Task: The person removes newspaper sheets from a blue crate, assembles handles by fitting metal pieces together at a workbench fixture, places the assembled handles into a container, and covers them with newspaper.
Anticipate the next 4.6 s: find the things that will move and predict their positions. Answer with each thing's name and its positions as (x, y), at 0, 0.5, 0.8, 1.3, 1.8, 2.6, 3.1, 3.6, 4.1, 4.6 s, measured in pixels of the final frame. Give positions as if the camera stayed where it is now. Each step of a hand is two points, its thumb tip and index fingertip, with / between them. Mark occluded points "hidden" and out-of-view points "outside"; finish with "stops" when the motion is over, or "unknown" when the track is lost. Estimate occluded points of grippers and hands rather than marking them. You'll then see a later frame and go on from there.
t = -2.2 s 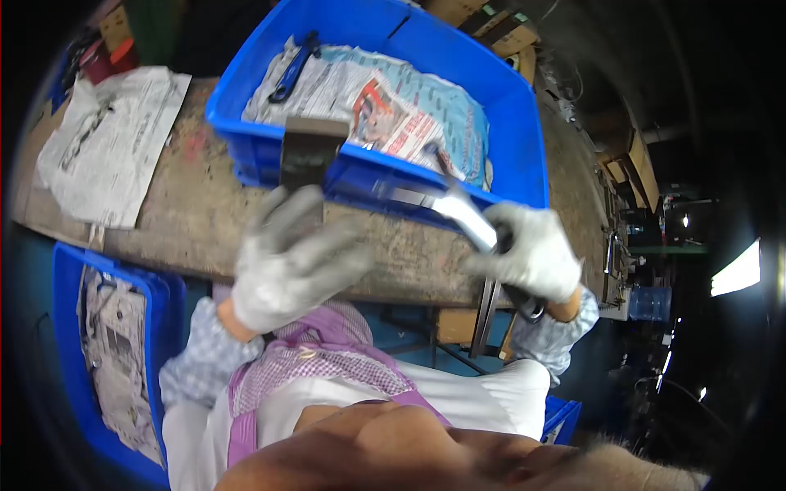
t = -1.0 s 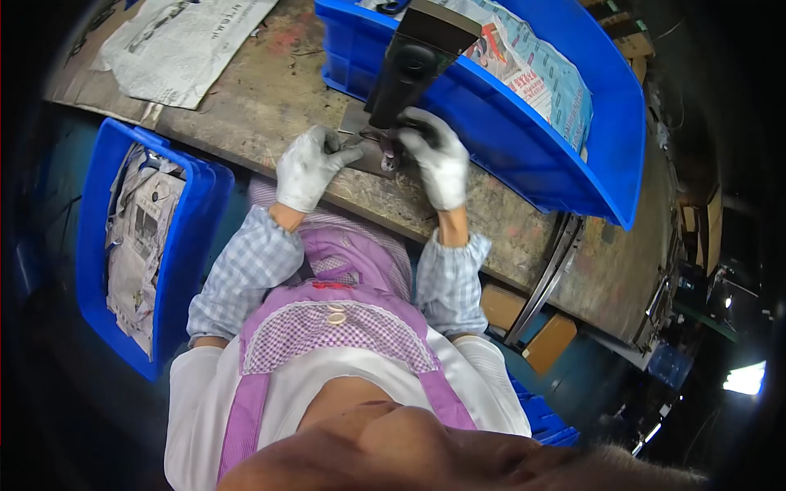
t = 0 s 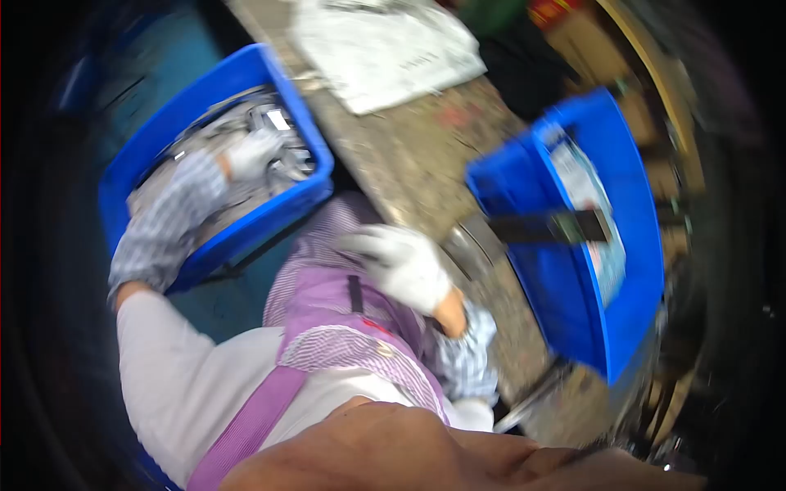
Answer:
black handle with forked metal bracket: hidden hidden hidden (533, 211) (526, 209) (673, 273) (553, 283) (519, 240) (509, 233) (216, 175)
black handle with forked metal bracket: (554, 148) (554, 148) (554, 148) (554, 148) (549, 150) (632, 93) (427, 158) (425, 169) stops
left hand: (267, 158)/(282, 146) (259, 115)/(265, 105) (439, 185)/(449, 169) (466, 178)/(462, 178) (570, 162)/(560, 136) (645, 108)/(630, 95) (441, 172)/(417, 153) (443, 231)/(453, 227) (458, 253)/(443, 236) (229, 133)/(223, 139)
right hand: (369, 256)/(344, 245) (352, 296)/(344, 287) (435, 337)/(428, 325) (548, 253)/(557, 223) (547, 242)/(547, 228) (661, 289)/(655, 290) (528, 287)/(525, 280) (495, 244)/(504, 237) (490, 257)/(497, 242) (456, 256)/(449, 240)

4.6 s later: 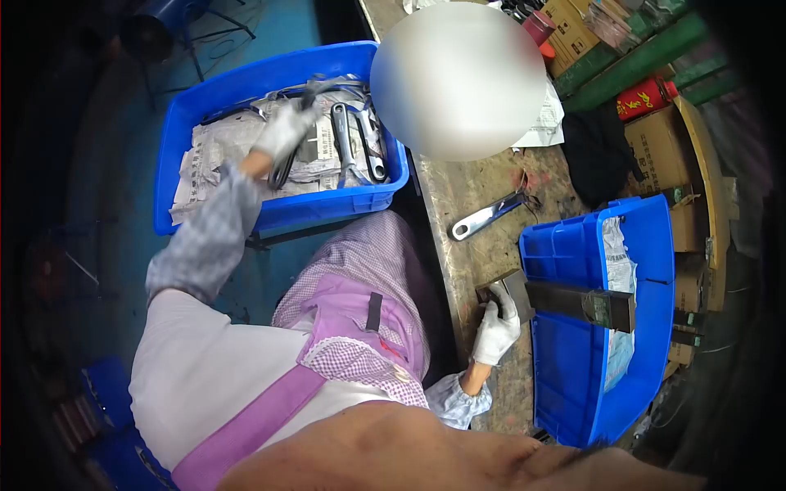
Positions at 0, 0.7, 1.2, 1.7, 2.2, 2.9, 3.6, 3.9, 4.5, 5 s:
black handle with forked metal bracket: (290, 145) (354, 136) (327, 142) stops
black handle with forked metal bracket: (489, 215) (489, 215) (489, 215) (489, 215) (489, 215) (489, 215) (477, 246) (493, 355) (561, 301) (554, 302)
black handle with forked metal bracket: hidden hidden (644, 454) (549, 315) (551, 290) (291, 119) (304, 141) stops
left hand: (324, 110)/(313, 114) (375, 138)/(376, 122) (479, 309)/(503, 291) (477, 286)/(486, 279) (496, 307)/(484, 287) (284, 131)/(292, 120) (392, 172)/(412, 138) (472, 301)/(497, 308) (484, 287)/(491, 274) (488, 305)/(484, 285)
right hand: (489, 305)/(488, 288) (578, 399)/(580, 403) (636, 442)/(637, 431) (532, 306)/(537, 300) (502, 322)/(522, 321) (458, 263)/(455, 249) (487, 209)/(510, 187) (510, 328)/(510, 314) (525, 300)/(535, 296) (520, 304)/(531, 300)

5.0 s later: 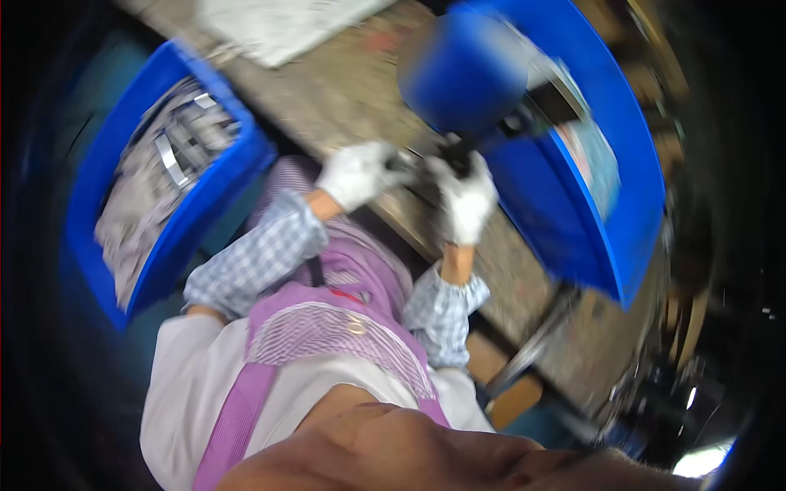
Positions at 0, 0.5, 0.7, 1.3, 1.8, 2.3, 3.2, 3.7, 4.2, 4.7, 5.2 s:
black handle with forked metal bracket: (479, 141) (146, 178) (163, 185) (158, 180) stops
black handle with forked metal bracket: hidden hidden hidden hidden hidden hidden hidden hidden (527, 74) (525, 83) (546, 71)
newspaper sheet with blue and red print: (580, 147) (580, 147) (580, 147) (580, 147) (580, 147) (575, 127) (682, 142) outside outside (324, 10) (324, 10)
left hand: (408, 185)/(392, 167) (146, 167)/(147, 161) (152, 170)/(158, 155) (191, 124)/(190, 125) (353, 107)/(350, 103) (540, 29)/(562, 26) (657, 67)/(675, 73) outside outside (410, 60)/(414, 47) (421, 177)/(431, 146)
right hand: (435, 164)/(449, 152) (326, 171)/(315, 159) (298, 164)/(291, 157) (354, 31)/(357, 36) (604, 90)/(605, 71) (524, 152)/(526, 134) (670, 108)/(683, 86) outside (568, 68)/(561, 57) (536, 71)/(517, 59) (545, 73)/(539, 67)

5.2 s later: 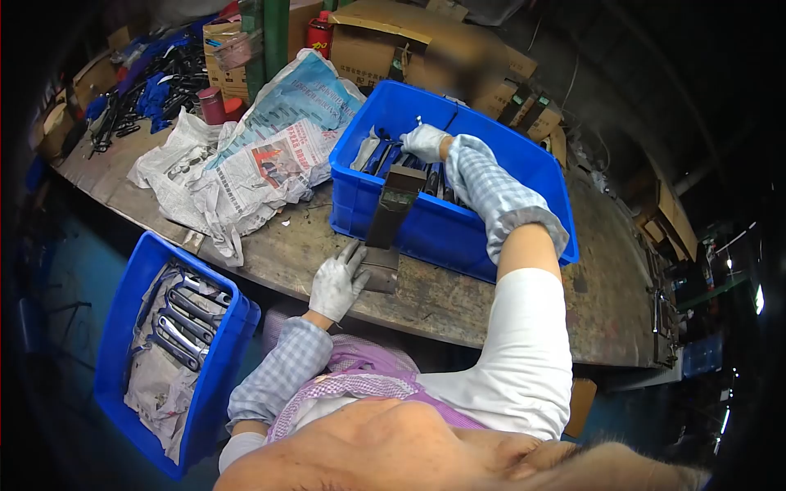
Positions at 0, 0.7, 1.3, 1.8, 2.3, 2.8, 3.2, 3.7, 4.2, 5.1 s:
black handle with forked metal bracket: (411, 150) (395, 246) (390, 227) (387, 238) (155, 356) (165, 358) (171, 363) stops
black handle with forked metal bracket: (435, 168) (435, 168) (435, 168) (435, 168) (435, 168) (435, 168) (446, 172) (468, 181) (492, 264) (393, 237)
left hand: (366, 273)/(362, 249) (334, 283)/(333, 274) (341, 275)/(336, 266) (366, 279)/(351, 276) (171, 346)/(162, 335) (191, 364)/(182, 345) (178, 321)/(172, 310) (370, 269)/(370, 244) (343, 290)/(344, 279) (347, 274)/(344, 267)
right hand: (413, 150)/(407, 148) (369, 260)/(370, 253) (374, 250)/(375, 240) (373, 264)/(381, 249) (340, 290)/(325, 280) (464, 170)/(453, 173) (432, 190)/(455, 189) (456, 164)/(457, 174) (456, 255)/(466, 233) (373, 251)/(376, 243)

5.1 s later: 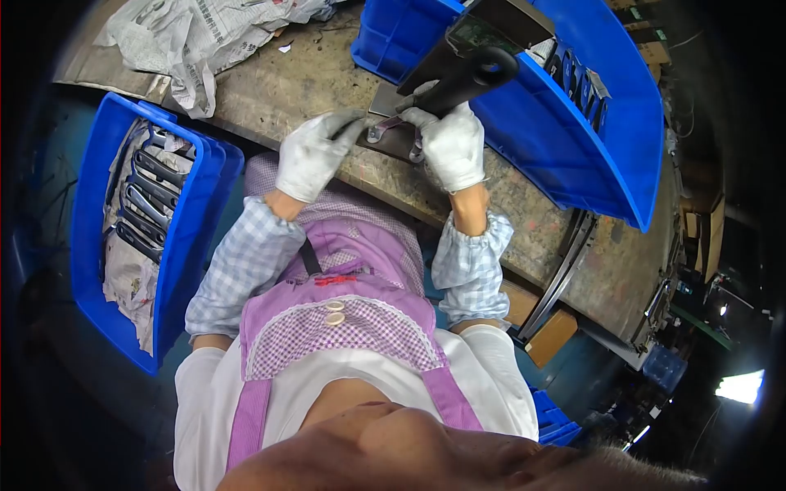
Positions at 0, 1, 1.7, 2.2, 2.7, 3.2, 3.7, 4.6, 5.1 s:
black handle with forked metal bracket: (445, 96) (133, 277) (125, 256) (138, 269) stops
black handle with forked metal bracket: hidden hidden (575, 27) (554, 75) (564, 129) (446, 79) (289, 218) (126, 277) (126, 281)
left hand: (361, 133)/(358, 120) (129, 267)/(127, 264) (129, 253)/(106, 233) (229, 130)/(231, 112) (345, 159)/(353, 136) (389, 143)/(362, 133) (296, 190)/(324, 199) (117, 244)/(113, 244) (119, 236)/(118, 238)
right hand: (409, 109)/(416, 97) (343, 146)/(328, 136) (490, 149)/(472, 137) (568, 59)/(557, 50) (504, 113)/(500, 105) (434, 122)/(438, 101) (313, 168)/(288, 163) (414, 161)/(404, 151) (410, 154)/(403, 142)

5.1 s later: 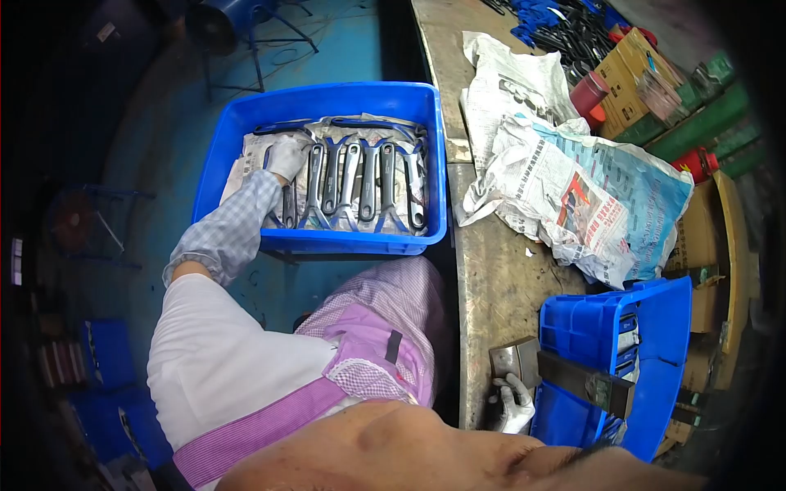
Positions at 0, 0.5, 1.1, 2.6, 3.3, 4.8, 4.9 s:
black handle with forked metal bracket: hidden hidden (619, 330) (566, 381) (452, 322) hidden hidden
black handle with forked metal bracket: (617, 310) (617, 310) (617, 310) hidden hidden (650, 488) (598, 471)
left hand: (310, 148)/(306, 146) (311, 153)/(317, 140) (328, 147)/(330, 131) (497, 366)/(506, 351) (416, 335)/(416, 310) (481, 308)/(492, 303) (482, 339)/(500, 334)
right hand: (503, 386)/(507, 376) (495, 417)/(499, 401) (624, 337)/(626, 317) (532, 373)/(542, 368) (450, 333)/(441, 309) (642, 474)/(647, 470) (577, 446)/(578, 445)

